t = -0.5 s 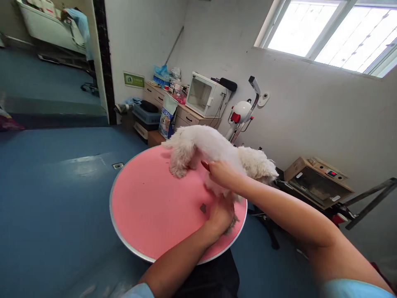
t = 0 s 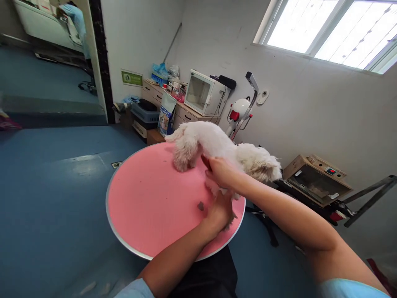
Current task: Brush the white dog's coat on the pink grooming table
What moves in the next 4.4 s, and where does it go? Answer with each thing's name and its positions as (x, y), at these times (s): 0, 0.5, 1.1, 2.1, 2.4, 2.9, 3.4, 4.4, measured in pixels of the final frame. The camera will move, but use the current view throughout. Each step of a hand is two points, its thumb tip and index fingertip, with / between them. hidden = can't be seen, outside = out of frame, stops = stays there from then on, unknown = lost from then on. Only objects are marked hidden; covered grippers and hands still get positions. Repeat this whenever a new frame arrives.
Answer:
wooden-handled slicker brush: (208, 166) (216, 164) (222, 151) (208, 166) (208, 151) (211, 169) (208, 183) (216, 193)
small white dog: (218, 151) (223, 153) (220, 157) (210, 156) (208, 159) (213, 159) (218, 158) (222, 164)
left hand: (227, 199)/(233, 190) (229, 196)/(236, 190) (224, 192)/(228, 191) (217, 199)/(223, 196) (217, 202)/(226, 197) (221, 211)/(230, 206) (222, 209)/(232, 206) (226, 218)/(234, 212)
right hand: (213, 157)/(213, 157) (218, 161)/(220, 160) (216, 152)/(218, 153) (208, 161)/(211, 161) (205, 156)/(208, 156) (212, 164)/(216, 164) (213, 169)/(215, 168) (221, 179)/(223, 178)

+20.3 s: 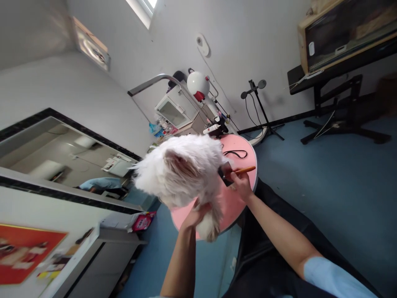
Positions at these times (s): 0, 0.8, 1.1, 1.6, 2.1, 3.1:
small white dog: (192, 174) (195, 168) (198, 166) (199, 159) (193, 166) (198, 158)

